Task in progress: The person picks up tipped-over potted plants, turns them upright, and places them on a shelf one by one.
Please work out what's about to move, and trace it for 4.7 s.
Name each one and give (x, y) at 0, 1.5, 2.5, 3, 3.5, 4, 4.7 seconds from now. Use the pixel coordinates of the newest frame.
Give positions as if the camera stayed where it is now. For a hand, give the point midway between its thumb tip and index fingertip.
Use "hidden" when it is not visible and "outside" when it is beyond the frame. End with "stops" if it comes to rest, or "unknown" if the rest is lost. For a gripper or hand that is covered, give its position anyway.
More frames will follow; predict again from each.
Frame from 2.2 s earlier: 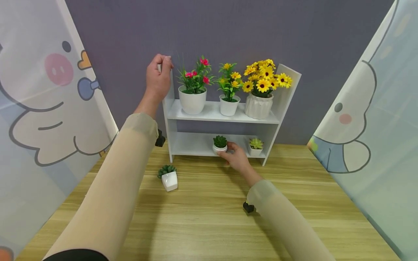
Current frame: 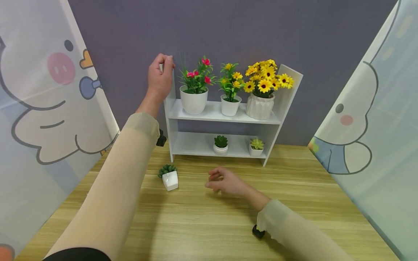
dark green succulent in a square white pot: (169, 178) (169, 176) (174, 176) (174, 175) (175, 176) (177, 175) (181, 175)
right hand: (207, 182) (169, 183) (176, 180) (172, 177) (173, 178) (178, 179) (185, 180)

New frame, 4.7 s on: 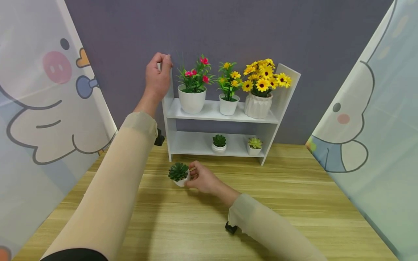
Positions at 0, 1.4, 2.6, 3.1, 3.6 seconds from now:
dark green succulent in a square white pot: (180, 175) (183, 174) (186, 148) (189, 143) (189, 141)
right hand: (184, 180) (185, 179) (189, 150) (192, 146) (191, 144)

